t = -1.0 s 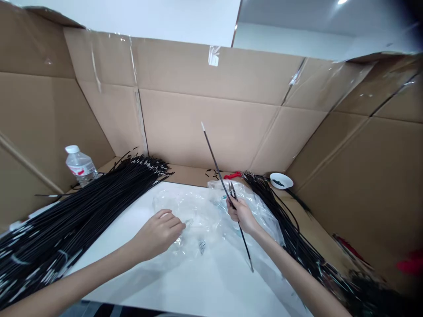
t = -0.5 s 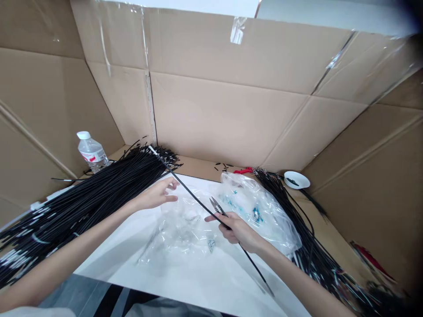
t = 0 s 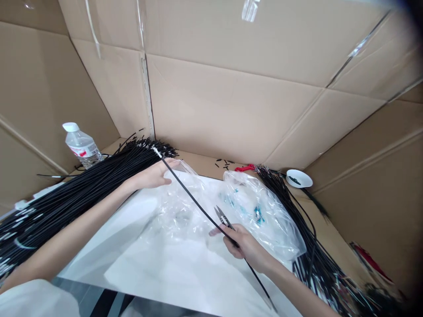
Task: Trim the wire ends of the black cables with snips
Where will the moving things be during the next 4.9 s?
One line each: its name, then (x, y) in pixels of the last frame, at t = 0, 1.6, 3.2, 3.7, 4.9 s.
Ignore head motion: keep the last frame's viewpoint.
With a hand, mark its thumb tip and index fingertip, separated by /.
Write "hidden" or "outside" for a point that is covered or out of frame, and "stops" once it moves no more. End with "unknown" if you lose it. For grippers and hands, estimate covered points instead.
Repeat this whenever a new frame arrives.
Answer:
single black cable: (215, 224) (138, 240) (138, 242) (169, 213) (164, 212)
metal thread snips: (224, 219) (271, 184) (262, 182) (252, 165) (236, 173)
clear plastic bag with wire trimmings: (177, 207) (175, 222) stops
left hand: (177, 179)/(183, 166) (193, 184)/(192, 191) (235, 214)/(252, 208) (239, 161)/(241, 170) (213, 163)/(211, 171)
right hand: (219, 221)/(211, 237) (260, 168)/(245, 171) (243, 178)/(233, 185) (242, 164)/(231, 181) (222, 172)/(220, 179)

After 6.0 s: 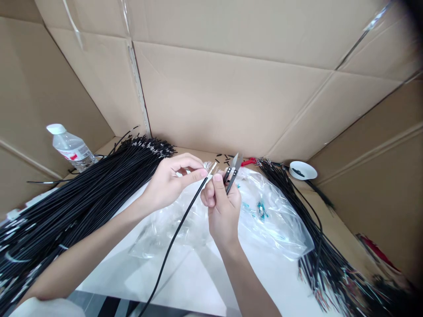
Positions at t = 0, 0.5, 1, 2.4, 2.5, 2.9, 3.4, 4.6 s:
single black cable: (172, 242) (169, 243) (166, 243) (162, 246) (162, 245) (157, 244) (154, 244) (173, 179)
metal thread snips: (232, 173) (229, 172) (223, 171) (217, 171) (217, 170) (209, 170) (206, 169) (231, 190)
left hand: (210, 173)/(207, 178) (213, 172)/(209, 176) (207, 178)/(203, 178) (204, 179)/(201, 174) (203, 177)/(199, 175) (193, 172)/(190, 173) (185, 177)/(185, 175) (153, 177)/(160, 182)
right hand: (216, 172)/(215, 180) (216, 172)/(213, 184) (207, 172)/(206, 181) (202, 174)/(204, 179) (204, 173)/(204, 176) (201, 178)/(201, 181) (196, 176)/(197, 179) (240, 179)/(228, 203)

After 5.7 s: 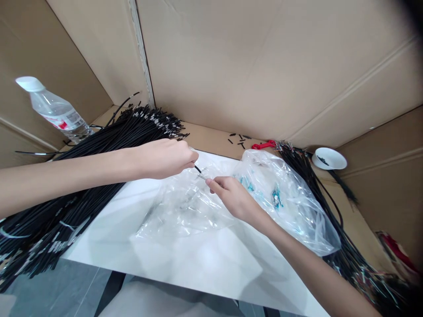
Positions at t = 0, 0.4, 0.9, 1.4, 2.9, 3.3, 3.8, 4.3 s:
single black cable: (197, 168) (199, 169) (197, 173) (193, 177) (192, 174) (193, 174) (193, 175) (193, 178)
left hand: (189, 161)/(182, 167) (189, 163)/(183, 169) (189, 168)/(182, 173) (185, 170)/(178, 176) (185, 170)/(180, 180) (187, 170)/(179, 182) stops
right hand: (205, 178)/(212, 196) (204, 173)/(211, 190) (201, 176)/(212, 188) (197, 182)/(209, 191) (200, 180)/(209, 194) (200, 178)/(206, 193) (197, 179)/(207, 190) (197, 183)/(208, 195)

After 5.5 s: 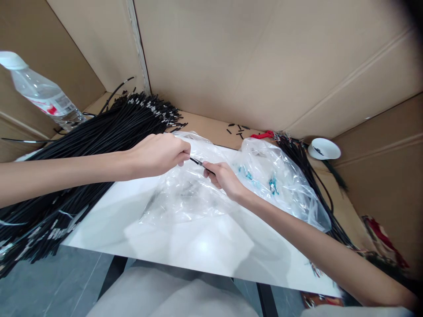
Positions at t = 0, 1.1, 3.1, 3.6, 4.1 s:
single black cable: (194, 159) (193, 168) (194, 168) hidden hidden
metal thread snips: (208, 169) (206, 175) (207, 175) (213, 171) (216, 163)
left hand: (187, 154)/(180, 163) (174, 160)/(178, 167) (174, 158)/(181, 166) unknown
right hand: (202, 160)/(207, 176) (200, 169)/(205, 175) (201, 170)/(208, 177) (209, 165)/(212, 178) (215, 154)/(213, 173)

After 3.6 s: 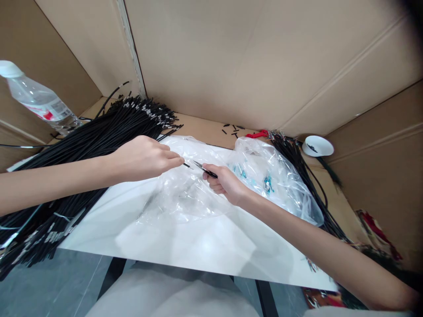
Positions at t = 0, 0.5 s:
right hand: (203, 165)/(206, 178) (208, 154)/(206, 172)

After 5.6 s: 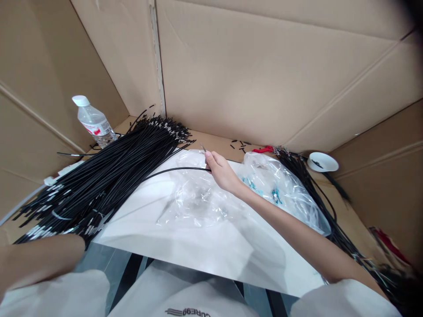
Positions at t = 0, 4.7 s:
single black cable: (177, 168) (187, 161)
right hand: (206, 150)/(208, 165) (222, 145)/(222, 160)

